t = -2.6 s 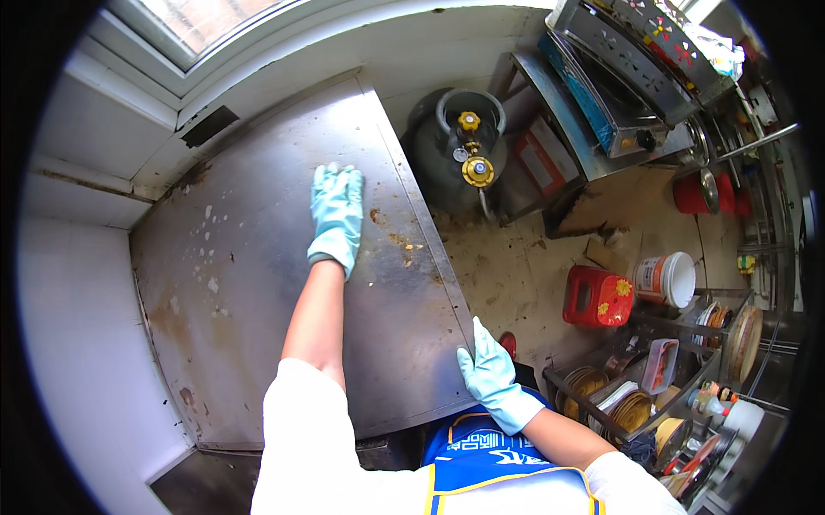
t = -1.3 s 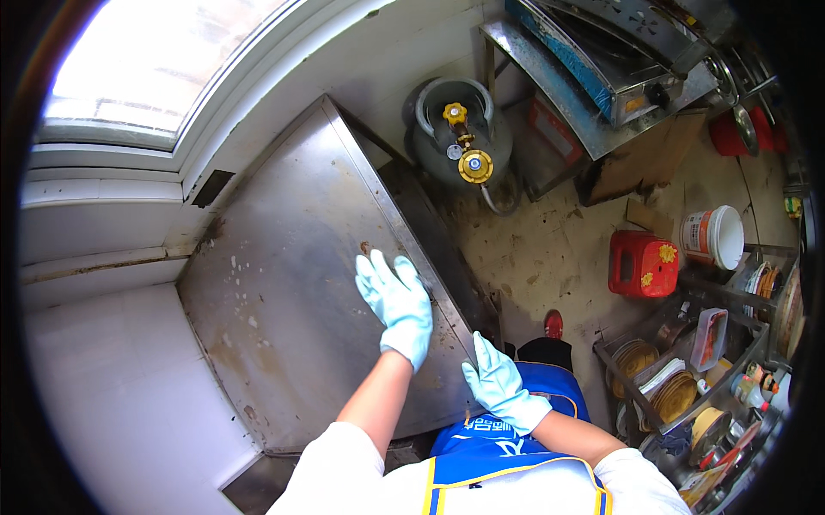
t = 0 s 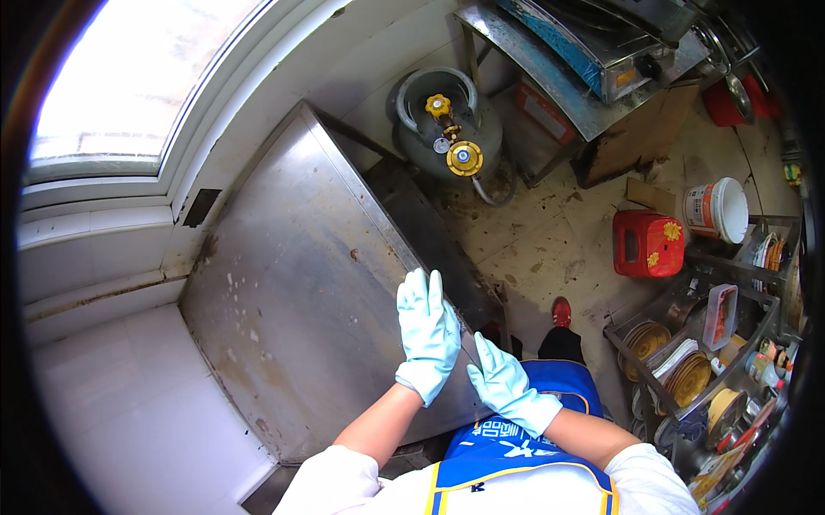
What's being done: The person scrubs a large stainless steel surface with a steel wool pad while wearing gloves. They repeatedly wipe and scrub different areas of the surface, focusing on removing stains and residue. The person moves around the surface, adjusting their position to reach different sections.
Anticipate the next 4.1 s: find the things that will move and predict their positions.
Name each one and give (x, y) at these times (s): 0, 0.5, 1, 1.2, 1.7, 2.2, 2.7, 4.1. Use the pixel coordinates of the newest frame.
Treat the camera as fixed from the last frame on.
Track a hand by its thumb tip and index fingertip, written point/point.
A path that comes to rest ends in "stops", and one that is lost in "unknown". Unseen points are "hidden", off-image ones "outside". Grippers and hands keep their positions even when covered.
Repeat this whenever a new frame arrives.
steel wool pad: hidden (379, 192) (395, 217) (437, 274) (445, 306) (499, 373) hidden hidden
left hand: (437, 298)/(429, 267) (366, 169)/(357, 160) (384, 190)/(379, 176) (424, 249)/(416, 231) (426, 288)/(403, 266) (485, 350)/(467, 329) (472, 325)/(452, 302) (371, 373)/(376, 371)
right hand: (469, 369)/(478, 334) (469, 370)/(478, 334) (468, 367)/(476, 333) (475, 358)/(482, 327) (639, 294)/(639, 278) (661, 308)/(656, 300) (636, 305)/(633, 298) (574, 308)/(567, 299)

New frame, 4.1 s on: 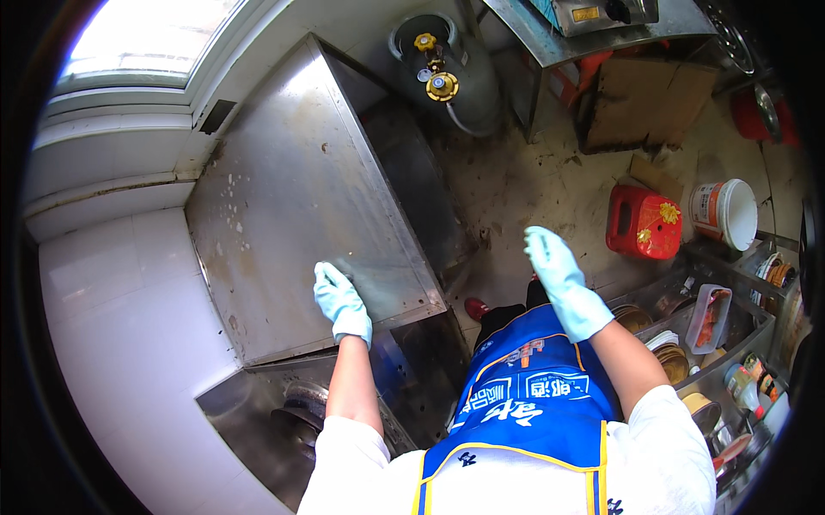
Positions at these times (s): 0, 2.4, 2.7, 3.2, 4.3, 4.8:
steel wool pad: hidden (387, 171) (355, 99) (377, 135) hidden hidden
left hand: (326, 265)/(333, 268) (356, 210)/(335, 191) (359, 210)/(337, 190) (365, 221)/(341, 199) (370, 213)/(345, 200) (359, 201)/(334, 193)
right hand: (531, 240)/(529, 234) (362, 151)/(378, 154) (337, 97)/(358, 106) (358, 127)/(372, 135) (299, 90)/(312, 87) (340, 126)/(346, 118)

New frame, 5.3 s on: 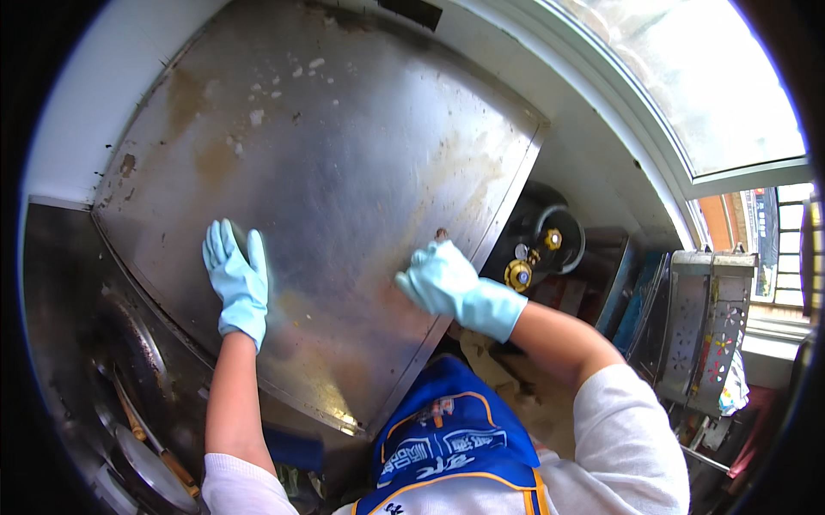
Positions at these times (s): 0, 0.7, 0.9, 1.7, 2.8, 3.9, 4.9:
steel wool pad: (420, 261) (381, 270) (456, 190) (372, 88) (170, 147) (345, 17) hidden
left hand: (251, 238)/(223, 222) (254, 247)/(230, 227) (234, 240)/(205, 236) (234, 224)/(205, 226) stops
right hand: (424, 253)/(432, 254) (388, 289)/(396, 279) (456, 196)/(464, 194) (379, 88)/(386, 89) (180, 144)/(178, 146) (341, 27)/(345, 17) (314, 65)/(310, 58)

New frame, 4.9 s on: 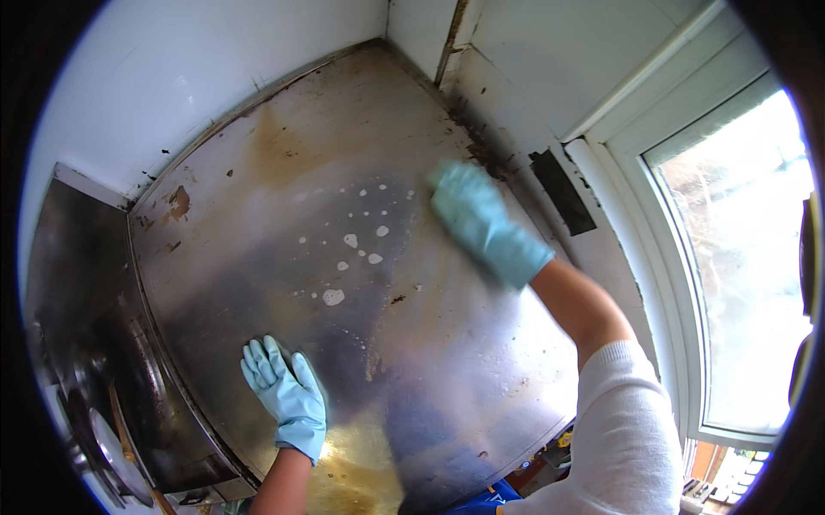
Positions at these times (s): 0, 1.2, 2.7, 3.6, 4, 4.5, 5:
steel wool pad: hidden (227, 205) (389, 46) (429, 78) (449, 97) (449, 102) (376, 51)
left hand: (295, 357)/(264, 339) (304, 363)/(272, 344) (308, 379)/(272, 355) stops
right hand: (433, 200)/(431, 186) (229, 214)/(228, 198) (392, 57)/(395, 46) (310, 95)/(310, 94) (439, 108)/(447, 104) (442, 119)/(450, 113) (362, 62)/(374, 49)

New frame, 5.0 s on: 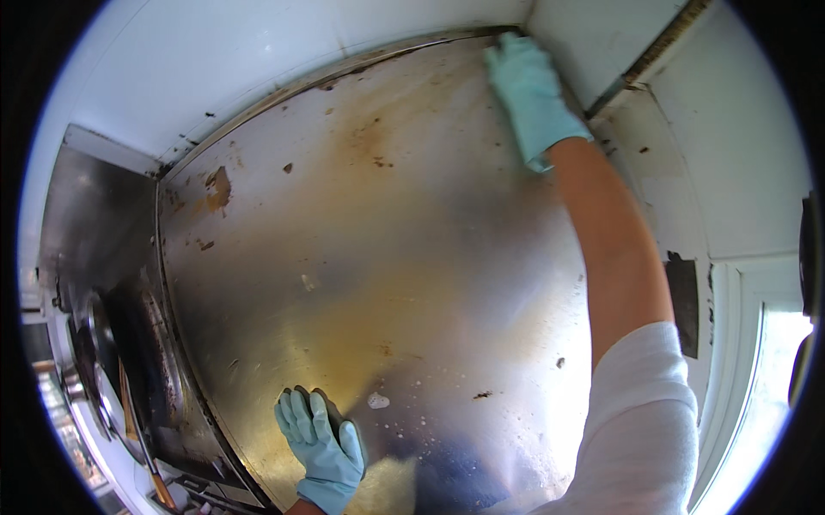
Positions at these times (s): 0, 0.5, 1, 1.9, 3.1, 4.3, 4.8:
steel wool pad: (508, 41) (488, 27) (509, 25) (517, 28) (394, 103) (355, 101) (397, 403)
left hand: (348, 425)/(313, 395) (345, 431)/(313, 398) (345, 432)/(311, 399) (348, 435)/(313, 401) (353, 424)/(318, 392) (351, 418)/(320, 387) (348, 405)/(316, 378)
right hand: (489, 50)/(505, 37) (485, 21)/(486, 24) (513, 21)/(511, 25) (526, 27)/(532, 30) (403, 106)/(392, 94) (366, 109)/(361, 105) (412, 413)/(383, 403)

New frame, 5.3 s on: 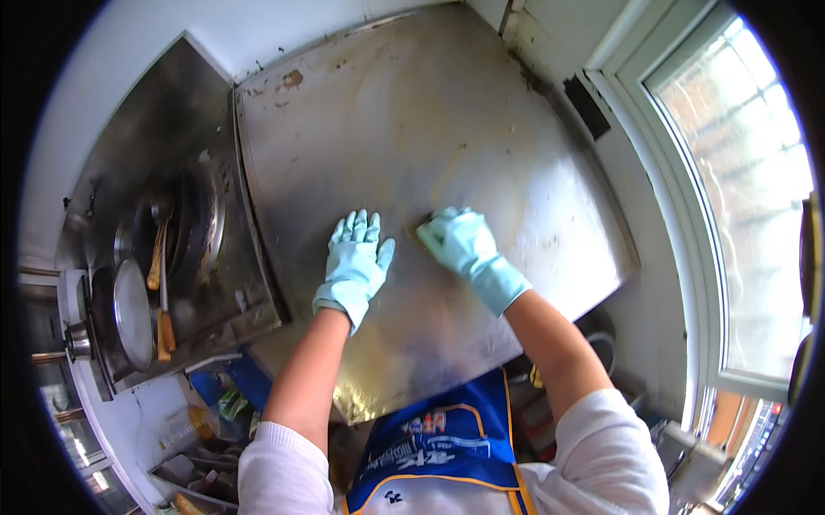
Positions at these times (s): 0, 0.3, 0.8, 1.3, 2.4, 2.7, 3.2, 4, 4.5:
steel wool pad: (427, 225) (510, 267) (443, 292) (298, 280) (360, 377) (321, 299) (374, 390) (378, 391) (371, 365)
left hand: (388, 243)/(371, 216) (338, 317)/(327, 291) (284, 380)/(287, 371) (332, 385)/(339, 377) (322, 410)/(334, 399) (307, 411)/(318, 403) (308, 404)/(322, 403) (310, 419)/(323, 418) (311, 409)/(324, 409)
right hand: (426, 232)/(435, 233) (500, 258)/(506, 261) (430, 290)/(440, 283) (297, 286)/(292, 275) (353, 388)/(358, 379) (322, 315)/(333, 309) (371, 399)/(371, 397) (376, 394)/(372, 391) (372, 385)/(370, 382)

